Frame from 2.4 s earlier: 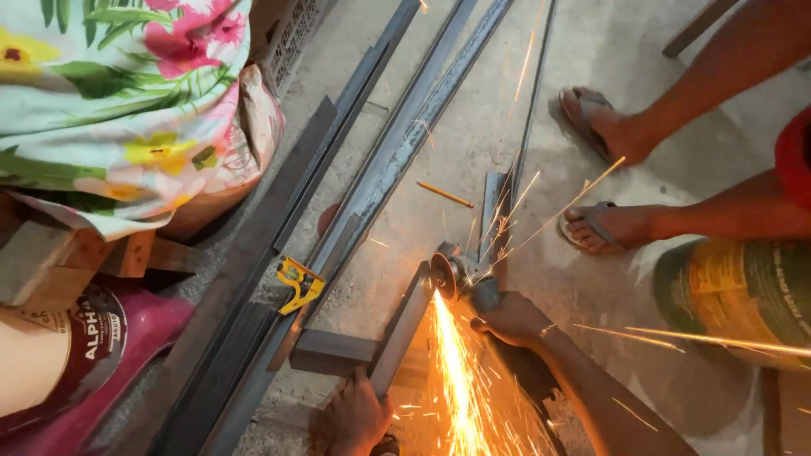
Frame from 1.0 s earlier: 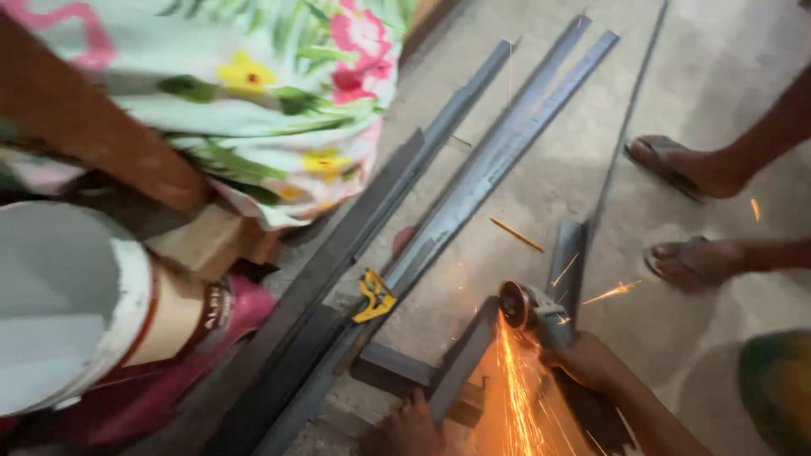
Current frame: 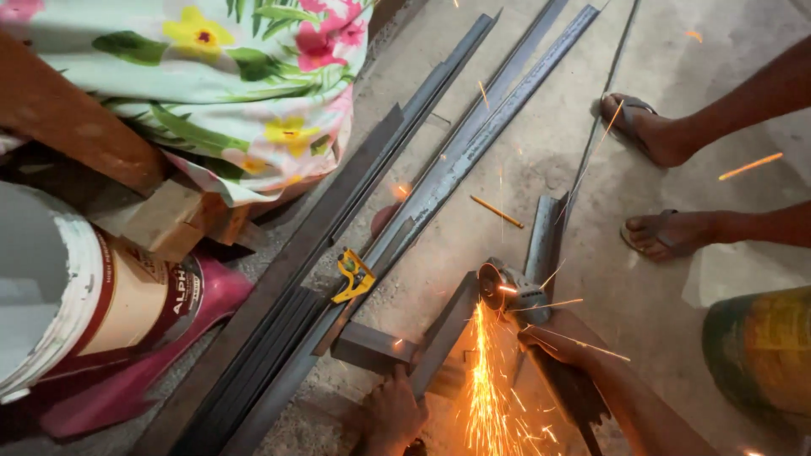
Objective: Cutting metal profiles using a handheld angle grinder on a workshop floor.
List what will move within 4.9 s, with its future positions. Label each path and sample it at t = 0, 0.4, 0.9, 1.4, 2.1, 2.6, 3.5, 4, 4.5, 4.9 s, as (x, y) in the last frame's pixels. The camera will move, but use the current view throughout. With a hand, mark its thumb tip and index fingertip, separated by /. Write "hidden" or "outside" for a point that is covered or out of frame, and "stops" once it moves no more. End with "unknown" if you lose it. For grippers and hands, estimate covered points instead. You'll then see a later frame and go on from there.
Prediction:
right hand: (525, 343)/(532, 342) (528, 341)/(535, 339) (527, 335)/(534, 339) (532, 341)/(540, 341) (523, 328)/(528, 331) (527, 335)/(535, 330) (527, 343)/(535, 341) (524, 333)/(531, 321) (525, 332)/(530, 334) (522, 325)/(524, 321)

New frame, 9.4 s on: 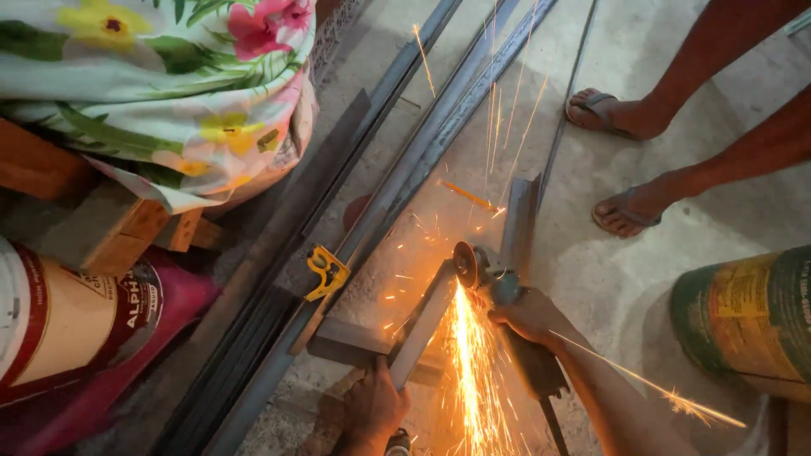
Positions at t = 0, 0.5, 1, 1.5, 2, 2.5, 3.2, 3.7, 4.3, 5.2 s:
teal and black angle grinder: (504, 289) (504, 288) (503, 287) (503, 282) (505, 289) (504, 286) (527, 272) (512, 297) (501, 289) (500, 289)
right hand: (496, 321)/(511, 323) (496, 320)/(499, 316) (496, 317)/(505, 314) (496, 316)/(505, 314) (497, 320)/(503, 317) (496, 316)/(500, 315) (515, 299)/(517, 295) (502, 329)/(507, 318) (491, 320)/(498, 305) (492, 320)/(498, 318)

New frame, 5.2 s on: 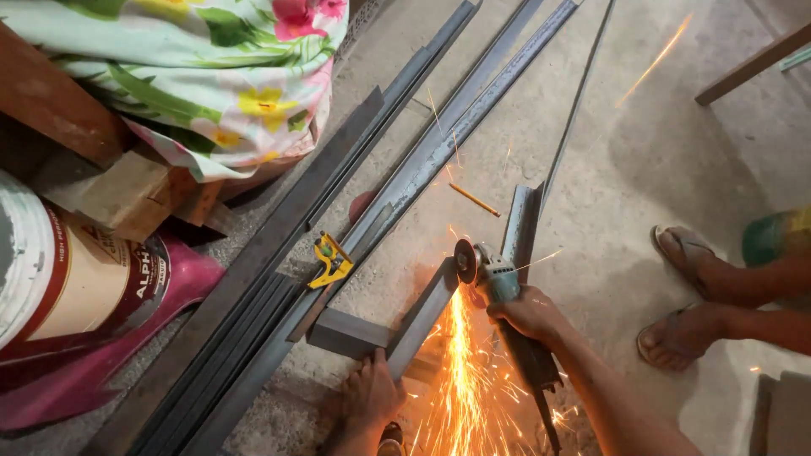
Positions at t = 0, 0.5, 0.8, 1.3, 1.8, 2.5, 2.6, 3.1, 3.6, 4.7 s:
teal and black angle grinder: (503, 288) (503, 287) (503, 287) (502, 289) (515, 275) (544, 289) (535, 293) (530, 279) (503, 320) (485, 318)
grey steel angle bar: (421, 319) (420, 320) (421, 321) (421, 320) (425, 320) (357, 362) (349, 367) (342, 381) (338, 385) (339, 392)
left hand: (401, 381)/(383, 355) (398, 384)/(384, 361) (396, 383)/(382, 358) (402, 387)/(382, 355) (396, 384)/(380, 355) (326, 439)/(309, 404) (321, 445)/(302, 411) outside/(294, 427) (319, 454)/(295, 428) (326, 453)/outside
right hand: (494, 317)/(499, 316) (492, 312)/(497, 313) (491, 309)/(494, 308) (491, 318)/(495, 314) (502, 306)/(507, 301) (544, 322)/(533, 300) (541, 328)/(524, 306) (548, 306)/(533, 287) (518, 347)/(505, 338) (495, 343)/(490, 340)

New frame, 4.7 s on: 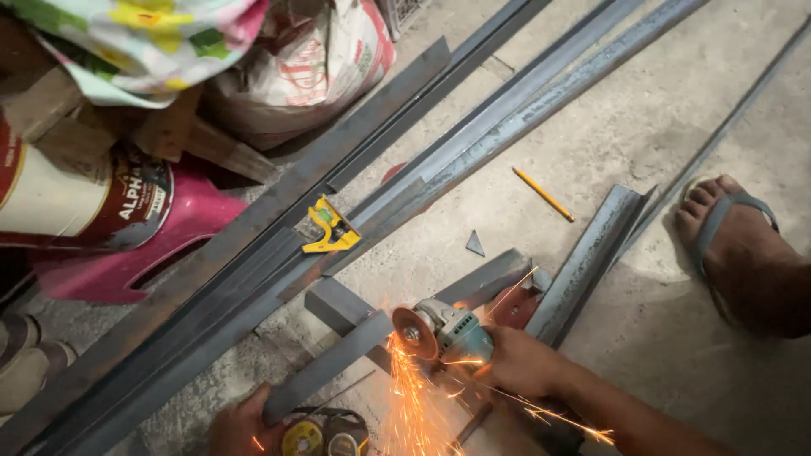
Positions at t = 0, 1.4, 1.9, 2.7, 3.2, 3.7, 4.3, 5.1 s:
teal and black angle grinder: (471, 343) (464, 327) (463, 326) (467, 317) (451, 318) (460, 329) (474, 347) (464, 344)
left hand: (295, 418)/(265, 410) (286, 424)/(276, 394) (287, 423)/(283, 399) (287, 425)/(282, 384) stops
right hand: (471, 379)/(470, 373) (481, 367)/(486, 353) (476, 365)/(470, 349) (487, 334)/(500, 332) (466, 360)/(472, 342) (474, 370)/(475, 356) (479, 393)/(466, 359) (470, 381)/(460, 368)

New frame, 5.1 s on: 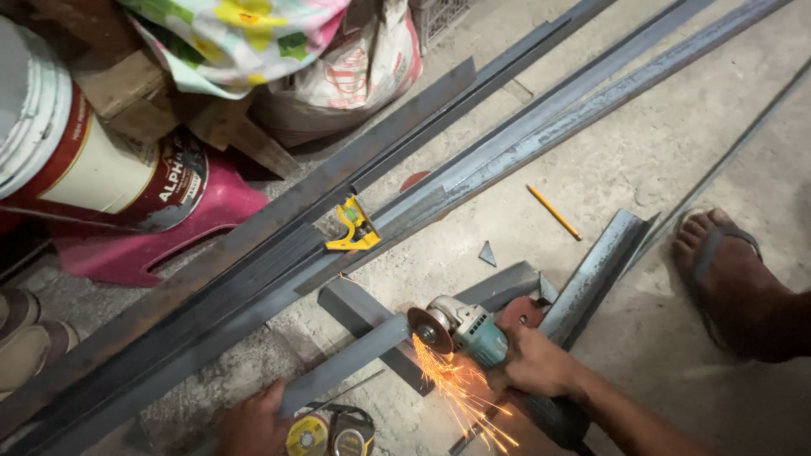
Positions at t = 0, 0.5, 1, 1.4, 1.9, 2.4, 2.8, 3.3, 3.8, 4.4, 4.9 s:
teal and black angle grinder: (487, 345) (481, 335) (479, 327) (481, 332) (484, 335) (481, 338) (478, 330) stops
right hand: (492, 380)/(482, 367) (486, 371)/(496, 370) (487, 367)/(499, 364) (482, 359)/(496, 349) (490, 371)/(506, 369) (487, 372)/(466, 352) (488, 368)/(492, 358) (484, 366)/(496, 364) (492, 367)/(485, 342) (483, 363)/(475, 355) (486, 364)/(475, 351)

